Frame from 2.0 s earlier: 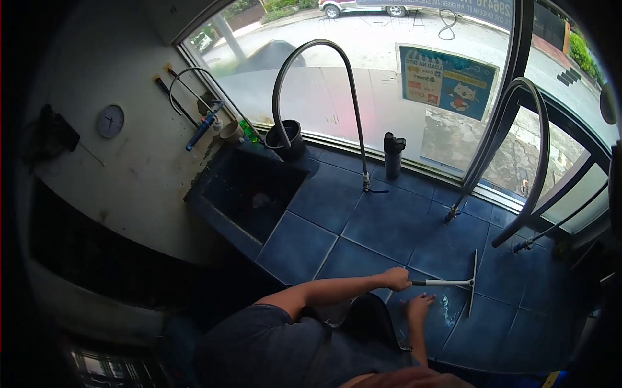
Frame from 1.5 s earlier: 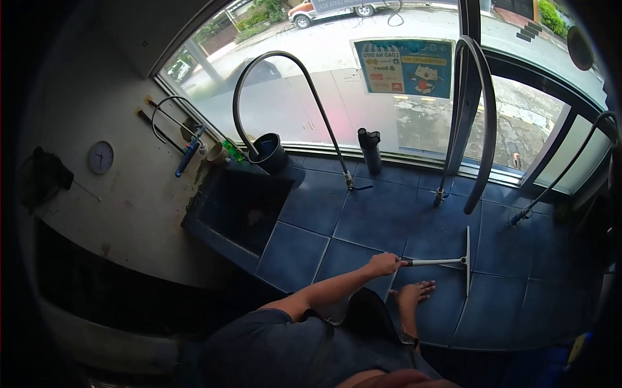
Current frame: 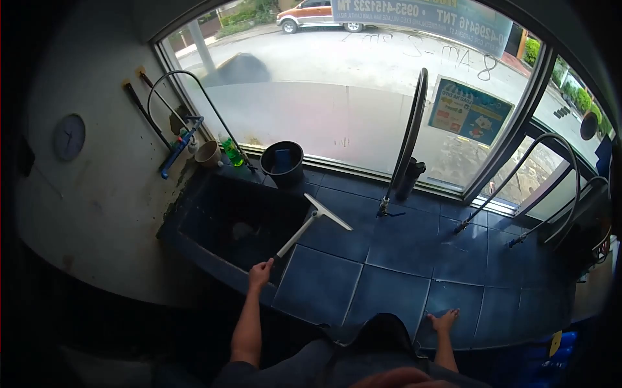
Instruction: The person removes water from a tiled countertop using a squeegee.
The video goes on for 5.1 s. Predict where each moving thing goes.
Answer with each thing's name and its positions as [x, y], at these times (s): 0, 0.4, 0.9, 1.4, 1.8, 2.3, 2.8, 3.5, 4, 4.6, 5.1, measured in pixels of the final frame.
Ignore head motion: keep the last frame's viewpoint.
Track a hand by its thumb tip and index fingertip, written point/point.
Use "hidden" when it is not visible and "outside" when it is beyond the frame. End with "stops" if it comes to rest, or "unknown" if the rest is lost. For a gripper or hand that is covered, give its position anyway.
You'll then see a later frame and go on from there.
white squeegee with dark grip: [300, 232] [401, 282] [417, 285] [417, 285] [417, 284] [411, 275] [414, 278] [411, 279] [497, 303] [494, 309] [558, 298]
left hand: [272, 259]/[271, 267] [365, 299]/[360, 292] [396, 302]/[407, 275] [401, 305]/[407, 274] [399, 305]/[406, 273] [394, 296]/[402, 268] [394, 301]/[405, 273] [404, 290]/[404, 276] [495, 307]/[493, 303] [492, 310]/[494, 302] [556, 304]/[557, 295]
right hand: [427, 317]/[455, 309] [407, 346]/[438, 338] [406, 346]/[439, 338] [407, 347]/[439, 339] [408, 346]/[438, 339] [409, 349]/[435, 336] [436, 356]/[440, 346] [512, 338]/[524, 333] [512, 340]/[519, 334] [530, 321]/[529, 322] [563, 305]/[565, 302]

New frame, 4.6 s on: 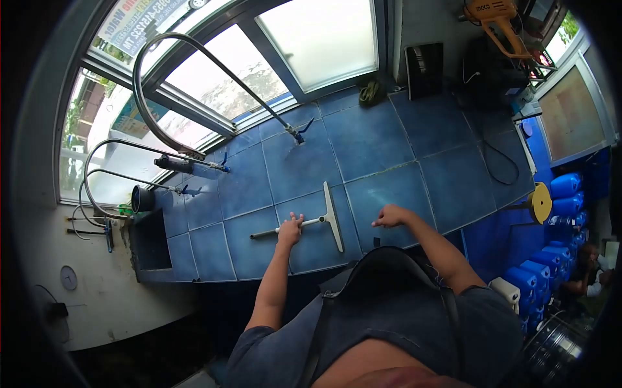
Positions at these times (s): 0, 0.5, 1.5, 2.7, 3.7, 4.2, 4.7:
white squeegee with dark grip: [307, 223] [430, 176] [447, 166] [286, 173] [271, 189] [228, 209] [230, 218]
left hand: [300, 226]/[301, 215] [423, 188]/[424, 171] [441, 169]/[438, 165] [283, 182]/[281, 178] [265, 197]/[265, 192] [223, 216]/[223, 213] [226, 231]/[226, 230]
right hand: [375, 227]/[384, 224] [484, 170]/[490, 162] [499, 169]/[506, 160] [433, 183]/[438, 169] [417, 194]/[430, 179] unknown

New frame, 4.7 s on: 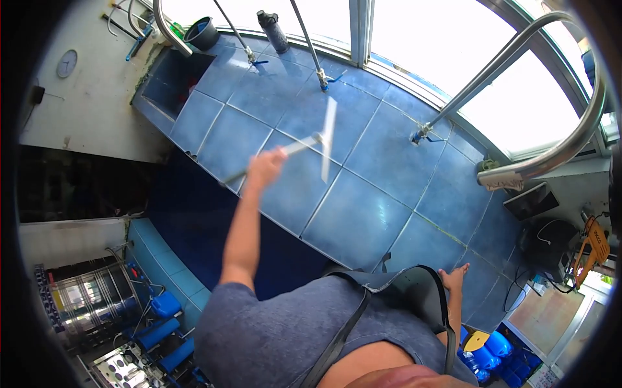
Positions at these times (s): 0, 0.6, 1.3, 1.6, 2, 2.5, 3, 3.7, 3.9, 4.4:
white squeegee with dark grip: [298, 145] [389, 220] [404, 186] [448, 213] [480, 203] [443, 240] [480, 230] [487, 234] [458, 239] [470, 243]
left hand: [284, 155]/[280, 151] [381, 219]/[373, 216] [386, 201]/[383, 200] [440, 235]/[440, 235] [418, 244]/[408, 220] [392, 263]/[381, 225] [392, 262]/[380, 224] [392, 257]/[380, 223] [421, 254]/[411, 236] [461, 265]/[460, 265]
right hand: [440, 271]/[467, 264] [443, 273]/[469, 268] [434, 259]/[439, 256] [424, 252]/[430, 246] [467, 231]/[478, 217] [442, 276]/[448, 258] [467, 260]/[477, 247] [469, 257]/[481, 248] [434, 270]/[451, 257] [457, 277]/[464, 271]

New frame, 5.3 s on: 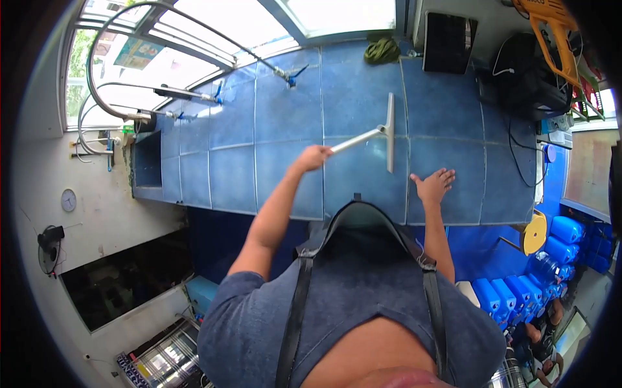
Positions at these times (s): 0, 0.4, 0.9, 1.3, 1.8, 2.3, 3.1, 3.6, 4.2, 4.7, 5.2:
white squeegee with dark grip: [355, 141] [264, 139] [343, 150] [350, 168] [377, 157] [479, 162] [496, 171] [515, 211] [379, 148] [461, 170] [311, 142]
left hand: [330, 152]/[330, 151] [243, 154]/[242, 157] [327, 177]/[324, 174] [325, 183]/[323, 178] [345, 168]/[346, 160] [417, 200]/[433, 177] [364, 177]/[368, 148] [353, 173]/[350, 148] [313, 198]/[302, 171] [300, 215]/[279, 184] [299, 218]/[276, 186]

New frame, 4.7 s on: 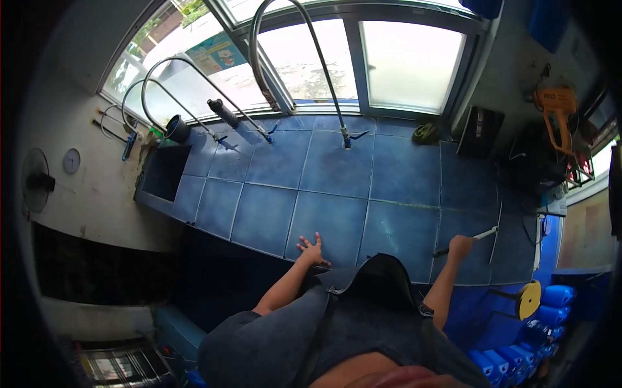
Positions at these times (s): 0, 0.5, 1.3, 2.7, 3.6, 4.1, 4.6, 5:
white squeegee with dark grip: [483, 234] [370, 197] [363, 204] [297, 193] [400, 215] [352, 205] [344, 194] [427, 214]
left hand: [331, 266]/[315, 233] [331, 268]/[315, 234] [330, 268]/[316, 234] [284, 196]/[268, 206] [384, 217]/[370, 223] [336, 205]/[321, 210] [324, 199]/[312, 208] [407, 213]/[394, 218]
right hand: [466, 235]/[480, 237] [375, 216]/[378, 201] [371, 226]/[372, 209] [423, 245]/[433, 235] [413, 261]/[423, 258] [418, 267]/[443, 245] [417, 269]/[442, 246] [417, 270]/[439, 249]

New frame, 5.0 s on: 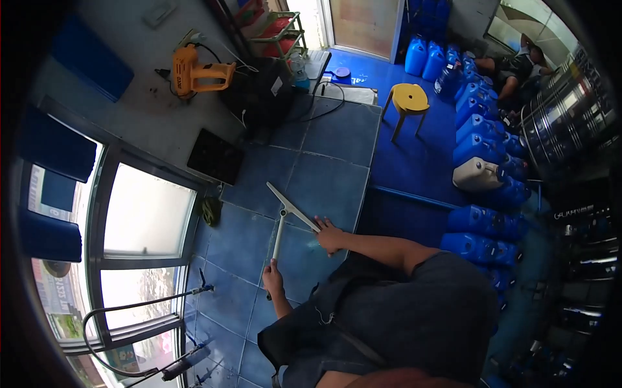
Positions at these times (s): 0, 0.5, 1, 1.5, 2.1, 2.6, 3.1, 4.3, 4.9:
white squeegee with dark grip: [278, 237] [265, 250] [261, 289] [266, 286] [241, 337] [283, 264] [279, 267] stops
left hand: [271, 260]/[276, 270] [260, 271]/[262, 279] [263, 308]/[267, 316] [261, 305]/[270, 315] [240, 354]/[246, 367] [285, 281]/[284, 290] [305, 302]/[270, 299] stops

